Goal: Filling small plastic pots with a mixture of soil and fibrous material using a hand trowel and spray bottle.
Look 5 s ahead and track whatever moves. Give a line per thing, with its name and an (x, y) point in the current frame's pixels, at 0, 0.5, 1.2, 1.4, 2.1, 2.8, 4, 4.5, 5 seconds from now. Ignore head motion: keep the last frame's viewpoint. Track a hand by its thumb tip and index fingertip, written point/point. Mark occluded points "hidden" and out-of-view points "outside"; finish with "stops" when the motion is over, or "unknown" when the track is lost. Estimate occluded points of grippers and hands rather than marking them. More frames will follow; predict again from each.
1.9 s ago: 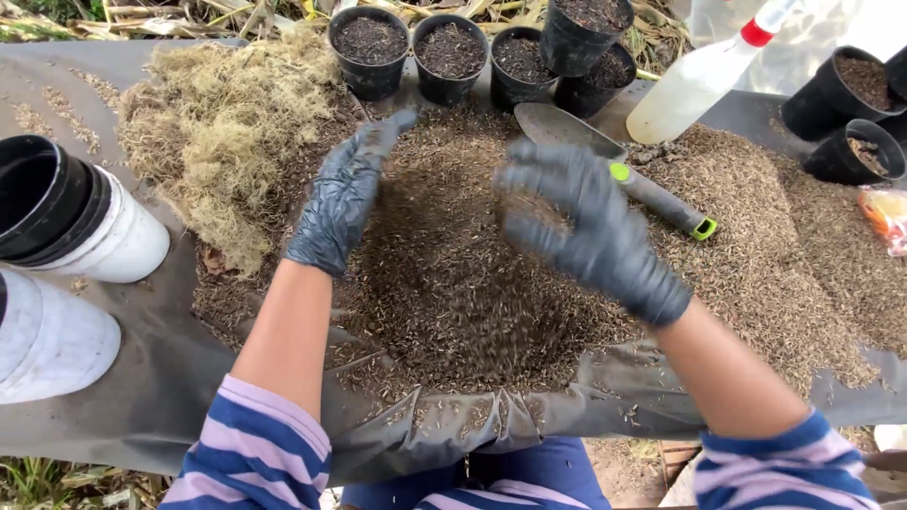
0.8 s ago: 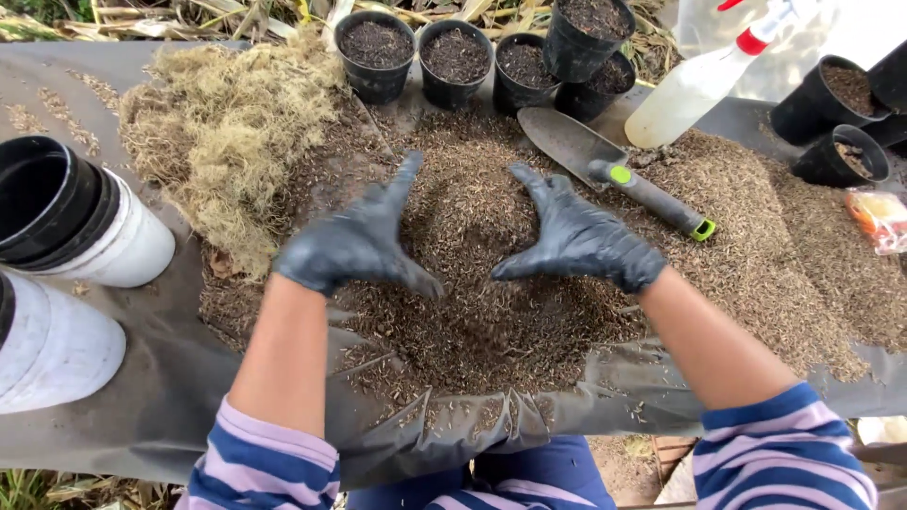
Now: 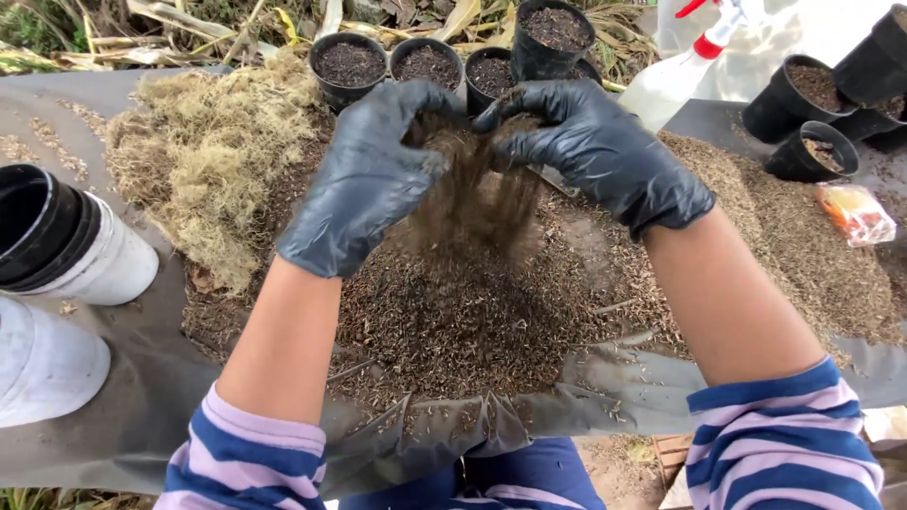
pile of soil and husk mixture: (468, 269) (454, 276) (459, 281) (461, 279) (460, 281) (457, 280) (447, 285) (454, 270) (454, 274)
left hand: (421, 130)/(437, 99) (359, 181)/(352, 169) (361, 180)/(353, 172) (360, 180)/(353, 172) (363, 181)/(355, 171) (358, 186)/(351, 168) (319, 169)/(333, 158) (309, 160)/(321, 154) (371, 175)/(375, 166)
right hand: (486, 149)/(473, 130) (384, 176)/(395, 140) (434, 174)/(426, 138) (445, 182)/(437, 154) (460, 278)/(409, 218) (492, 143)/(454, 131) (367, 284)/(376, 279) (360, 269)/(359, 265) (506, 248)/(511, 192)

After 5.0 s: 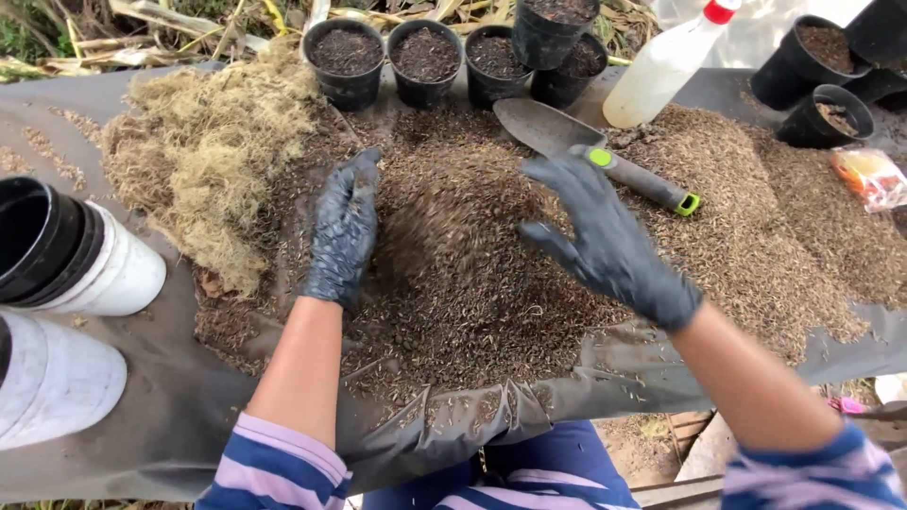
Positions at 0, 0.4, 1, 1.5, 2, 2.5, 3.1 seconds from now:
left hand: (373, 166)/(377, 155) (412, 179)/(389, 163) (400, 173)/(385, 142) (451, 195)/(424, 167) (365, 183)/(355, 156) (457, 201)/(418, 139) (400, 239)/(368, 169)
right hand: (518, 233)/(520, 175) (501, 268)/(564, 209) (520, 200)/(531, 154) (470, 190)/(490, 142) (411, 123)/(413, 121) (423, 194)/(408, 168) (476, 176)/(477, 146)

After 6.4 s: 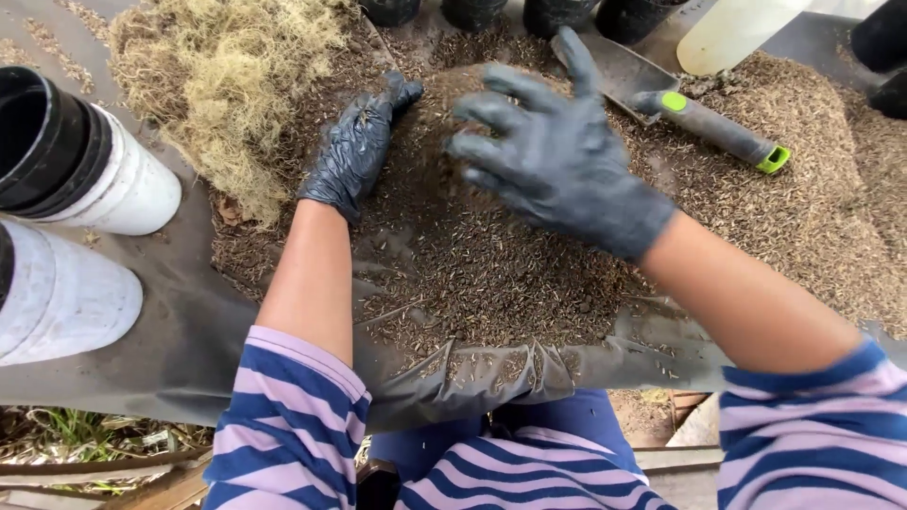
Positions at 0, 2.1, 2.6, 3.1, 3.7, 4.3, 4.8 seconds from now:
hand trowel with gray and green handle: (663, 101) (663, 101) (663, 101) (663, 101) (658, 104) (696, 126) (638, 177)
left hand: (397, 72)/(415, 86) (357, 100)/(408, 82) (439, 91)/(448, 58) (512, 223)/(474, 108) (404, 84)/(393, 65) (401, 80)/(395, 82) (406, 89)/(413, 79)
right hand: (468, 171)/(447, 157) (438, 84)/(453, 69) (515, 93)/(499, 80) (528, 164)/(572, 108) (670, 108)/(696, 89) (697, 175)/(726, 144) (648, 230)/(673, 195)

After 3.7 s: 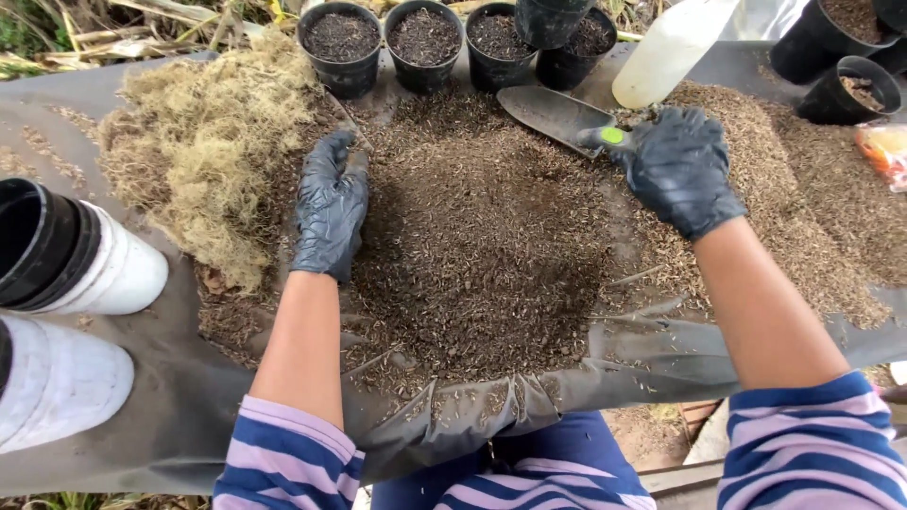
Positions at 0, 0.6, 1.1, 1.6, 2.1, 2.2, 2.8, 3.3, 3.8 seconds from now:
hand trowel with gray and green handle: (602, 136) (632, 154) (587, 205) (568, 122) (533, 150) (542, 147) (488, 134) (599, 141) (591, 228)
left hand: (368, 145)/(357, 129) (362, 145)/(359, 145) (370, 150)/(376, 140) (364, 143)/(372, 134) (373, 143)/(387, 147) (365, 139)/(380, 140) (396, 197)/(382, 166) (386, 138)/(345, 99) (423, 239)/(415, 199)
right hand: (614, 138)/(635, 119) (643, 197)/(662, 166) (604, 252)/(623, 218) (582, 158)/(581, 124) (549, 175)/(547, 151) (559, 170)/(557, 143) (508, 156)/(502, 131) (617, 170)/(623, 136) (600, 276)/(591, 249)

